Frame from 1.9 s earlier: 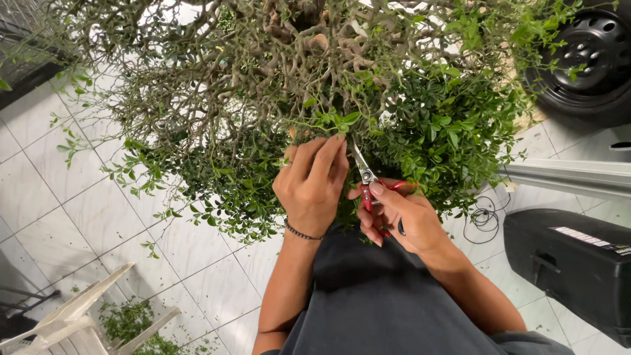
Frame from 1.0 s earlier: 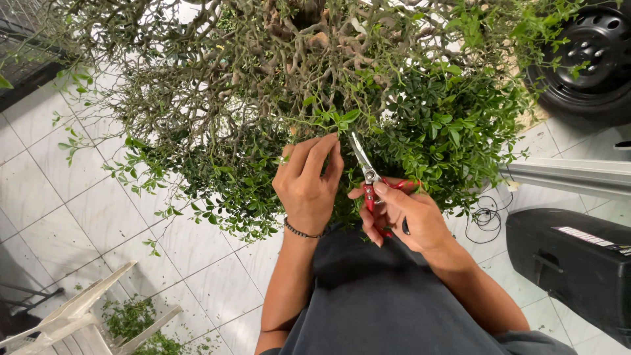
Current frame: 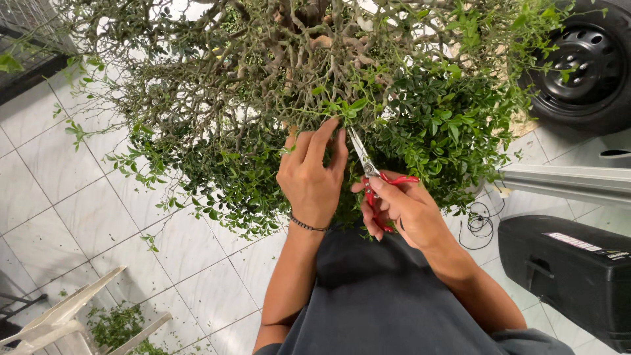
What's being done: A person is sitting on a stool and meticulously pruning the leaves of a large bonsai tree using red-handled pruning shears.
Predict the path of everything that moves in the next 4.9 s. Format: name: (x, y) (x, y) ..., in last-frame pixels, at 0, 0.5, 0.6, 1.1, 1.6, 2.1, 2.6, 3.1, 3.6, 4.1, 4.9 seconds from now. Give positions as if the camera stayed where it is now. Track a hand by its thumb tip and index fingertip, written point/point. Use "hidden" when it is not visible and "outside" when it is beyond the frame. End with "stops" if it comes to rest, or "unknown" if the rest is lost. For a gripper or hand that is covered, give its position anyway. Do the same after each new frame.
red-handled pruning shears: (373, 173) (367, 168) (365, 167) (367, 167) (370, 164) (366, 165) (370, 174) (371, 169) (373, 179) (376, 185) (396, 215)
left hand: (339, 131)/(334, 120) (332, 129)/(334, 123) (332, 129)/(333, 122) (334, 134)/(334, 121) (333, 134)/(337, 119) (331, 136)/(337, 116) (335, 137)/(337, 119) (352, 139)/(347, 129) (348, 132)/(344, 128) (340, 129)/(340, 122) (355, 121)/(355, 120)
right hand: (372, 183)/(356, 192) (365, 173)/(355, 189) (365, 174)/(356, 188) (376, 171)/(350, 187) (382, 167)/(356, 187) (375, 169)/(353, 191) (375, 178)/(354, 195) (375, 175)/(353, 189) (377, 187)/(358, 201) (378, 191)/(360, 206) (399, 223)/(384, 240)

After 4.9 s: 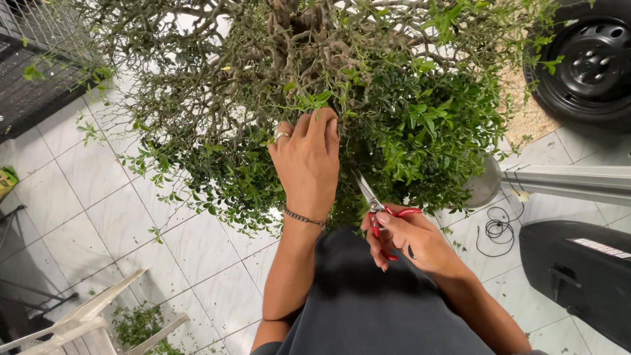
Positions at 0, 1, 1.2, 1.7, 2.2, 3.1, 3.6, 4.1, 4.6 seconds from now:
red-handled pruning shears: (378, 208) (460, 193) (437, 186) (427, 180) (420, 189) (413, 178) (415, 180) (429, 181) (428, 178)
left hand: (330, 117)/(332, 116) (399, 166)/(396, 155) (386, 169)/(387, 154) (381, 167)/(386, 154) (368, 169)/(373, 156) (366, 171)/(372, 158) (365, 171)/(372, 157) (374, 169)/(373, 154) (377, 174)/(374, 156)
right hand: (380, 215)/(367, 232) (464, 197)/(464, 181) (445, 200)/(446, 176) (436, 191)/(436, 166) (428, 200)/(431, 176) (420, 190)/(421, 166) (422, 191)/(422, 172) (452, 197)/(444, 161) (467, 189)/(446, 157)

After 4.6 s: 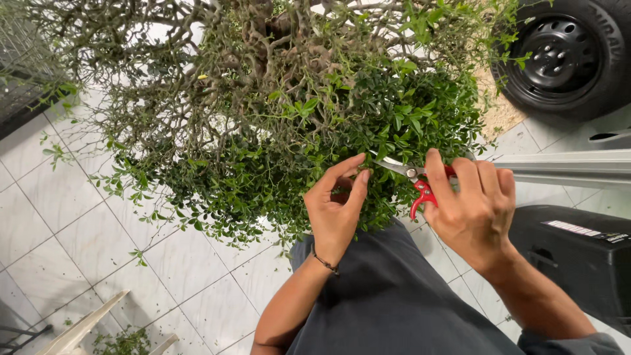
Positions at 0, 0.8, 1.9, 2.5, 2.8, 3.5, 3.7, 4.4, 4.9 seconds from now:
red-handled pruning shears: (415, 176) (401, 170) (416, 165) (411, 155) (402, 152) (397, 143) (400, 140) (408, 127) (408, 132)
left hand: (365, 175)/(361, 158) (348, 173)/(349, 157) (363, 179)/(363, 163) (365, 180)/(364, 163) (366, 179)/(366, 164) (375, 178)/(372, 158) stops
right hand: (452, 184)/(430, 154) (414, 190)/(410, 159) (456, 173)/(432, 140) (460, 158)/(434, 137) (443, 139)/(431, 142) (445, 127)/(424, 125) (454, 124)/(429, 119) (463, 120)/(441, 115) (443, 145)/(421, 118)

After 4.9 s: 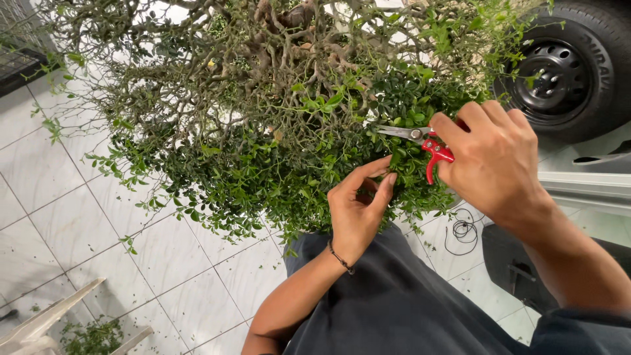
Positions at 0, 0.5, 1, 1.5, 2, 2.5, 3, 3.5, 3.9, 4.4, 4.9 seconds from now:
red-handled pruning shears: (423, 137) (420, 138) (487, 151) (438, 224) (394, 193) (390, 188) (386, 187) (387, 191) (384, 184) (393, 188) (387, 185)
left hand: (393, 178)/(390, 160) (392, 180)/(387, 163) (374, 155)/(370, 121) (352, 165)/(359, 159) (360, 160)/(362, 141) (357, 151)/(357, 141) (358, 156)/(359, 146) (358, 156)/(359, 148) (358, 158)/(359, 152) (356, 157)/(357, 150) (356, 155)/(355, 147)
right hand: (456, 153)/(438, 125) (459, 151)/(434, 128) (498, 160)/(486, 136) (430, 233)/(429, 255) (397, 199)/(375, 212) (395, 193)/(373, 207) (392, 193)/(369, 209) (394, 196)/(374, 217) (390, 189)/(370, 208) (393, 197)/(382, 214) (386, 190)/(382, 213)

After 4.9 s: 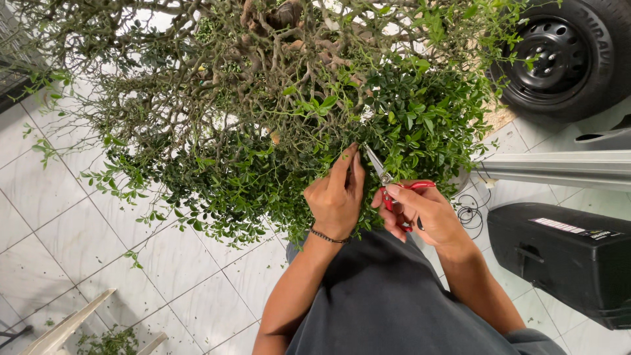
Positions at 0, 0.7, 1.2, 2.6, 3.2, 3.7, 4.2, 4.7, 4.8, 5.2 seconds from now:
left hand: (355, 155)/(353, 146) (354, 157)/(353, 149) (355, 156)/(355, 146) (363, 159)/(358, 145) (355, 164)/(354, 153) (354, 169)/(357, 154) (348, 169)/(336, 147) (354, 166)/(356, 155) (357, 167)/(359, 156) (359, 171)/(361, 161)
right hand: (388, 188)/(386, 211) (392, 186)/(381, 209) (389, 190)/(382, 206) (389, 193)/(383, 205) (382, 191)/(390, 220) (374, 189)/(376, 215) (375, 188)/(389, 176) (373, 185)/(381, 181) (376, 187)/(382, 179) (374, 192)/(382, 180)

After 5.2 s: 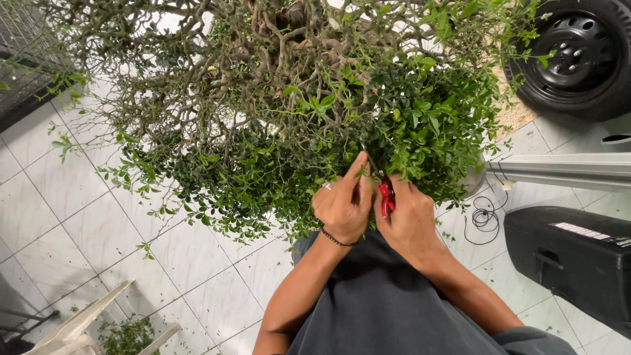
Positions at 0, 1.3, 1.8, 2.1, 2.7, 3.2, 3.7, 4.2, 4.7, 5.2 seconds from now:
red-handled pruning shears: (383, 182) (386, 180) (387, 177) (387, 177) (491, 217) (425, 194) (409, 169) (407, 170) (407, 168) (412, 166)
left hand: (360, 170)/(362, 160) (362, 173)/(365, 159) (359, 171)/(364, 158) (359, 172)/(363, 158) (393, 161)/(397, 152) (371, 146)/(377, 142) (349, 139)/(351, 132) (352, 136)/(346, 130) stops
right hand: (378, 191)/(386, 180) (385, 192)/(399, 184) (387, 193)/(403, 179) (390, 195)/(404, 182) (476, 211)/(478, 199) (423, 203)/(431, 186) (418, 193)/(427, 164) (414, 193)/(419, 166) (415, 190)/(418, 166) (419, 190)/(423, 166)

